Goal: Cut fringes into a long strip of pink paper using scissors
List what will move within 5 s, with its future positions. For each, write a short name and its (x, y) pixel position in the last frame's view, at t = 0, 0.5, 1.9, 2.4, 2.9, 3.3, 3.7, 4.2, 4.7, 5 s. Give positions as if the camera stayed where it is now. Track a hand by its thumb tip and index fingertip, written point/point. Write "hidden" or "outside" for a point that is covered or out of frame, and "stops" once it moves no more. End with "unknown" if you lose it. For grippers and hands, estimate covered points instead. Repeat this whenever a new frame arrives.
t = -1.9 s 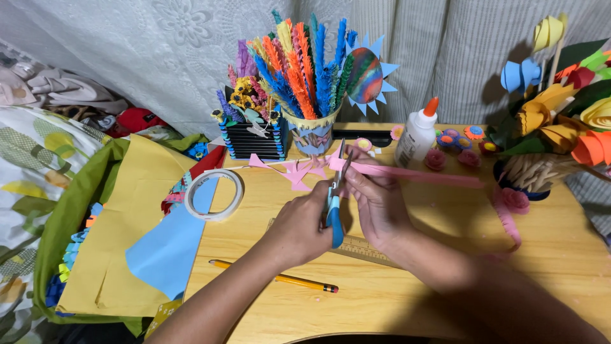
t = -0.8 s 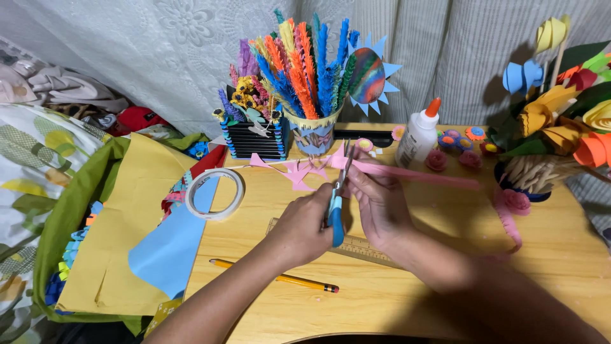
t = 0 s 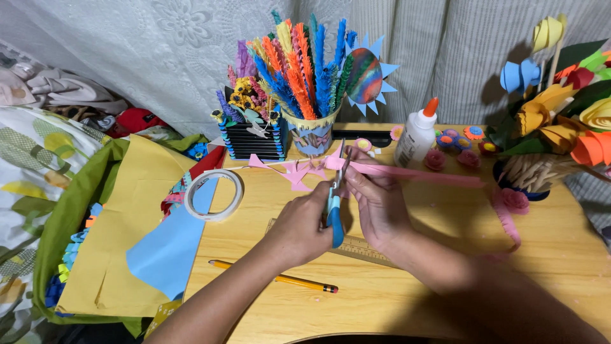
blue-handled scissors: (334, 198) (334, 197) (335, 197) (335, 199) (335, 198) (336, 197) (335, 198) (336, 198) (307, 194) (302, 176)
long pink paper strip: (404, 173) (403, 173) (405, 172) (402, 170) (402, 170) (403, 169) (402, 169) (404, 170) (412, 161) (385, 175)
left hand: (338, 221)/(339, 200) (338, 224)/(338, 204) (338, 221)/(335, 208) (340, 224)/(337, 210) (340, 223)/(339, 205) (340, 223)/(340, 204) (337, 225)/(337, 207) (342, 223)/(337, 210) (334, 229)/(338, 194) (333, 196)/(320, 163)
right hand: (337, 162)/(344, 159) (340, 162)/(347, 154) (345, 161)/(349, 144) (342, 162)/(348, 158) (342, 164)/(347, 148) (341, 163)/(346, 150) (341, 164)/(344, 148) (344, 164)/(348, 148) (359, 154)/(363, 150) (329, 185)/(330, 183)

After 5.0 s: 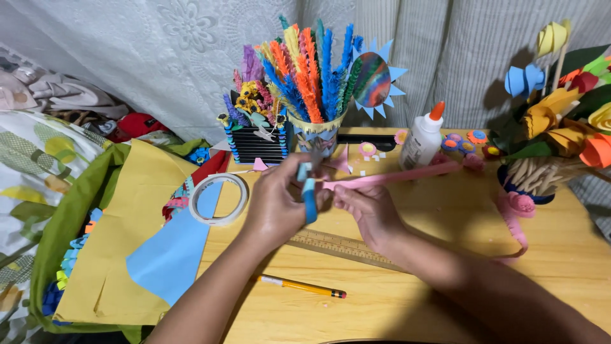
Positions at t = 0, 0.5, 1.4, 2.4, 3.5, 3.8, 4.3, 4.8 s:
blue-handled scissors: (307, 178) (300, 172) (284, 164) (315, 206) (330, 207) stops
long pink paper strip: (390, 178) (382, 187) (368, 181) (415, 189) (416, 193) (415, 194) stops
left hand: (338, 198)/(325, 166) (328, 196)/(319, 168) (311, 194)/(303, 164) (337, 235)/(313, 221) (351, 237)/(326, 223) (352, 233)/(328, 221) (348, 233)/(331, 224) (341, 229)/(334, 220)
right hand: (333, 187)/(334, 186) (331, 193)/(329, 183) (340, 180)/(340, 174) (356, 169)/(353, 164) (349, 179)/(354, 175) stops

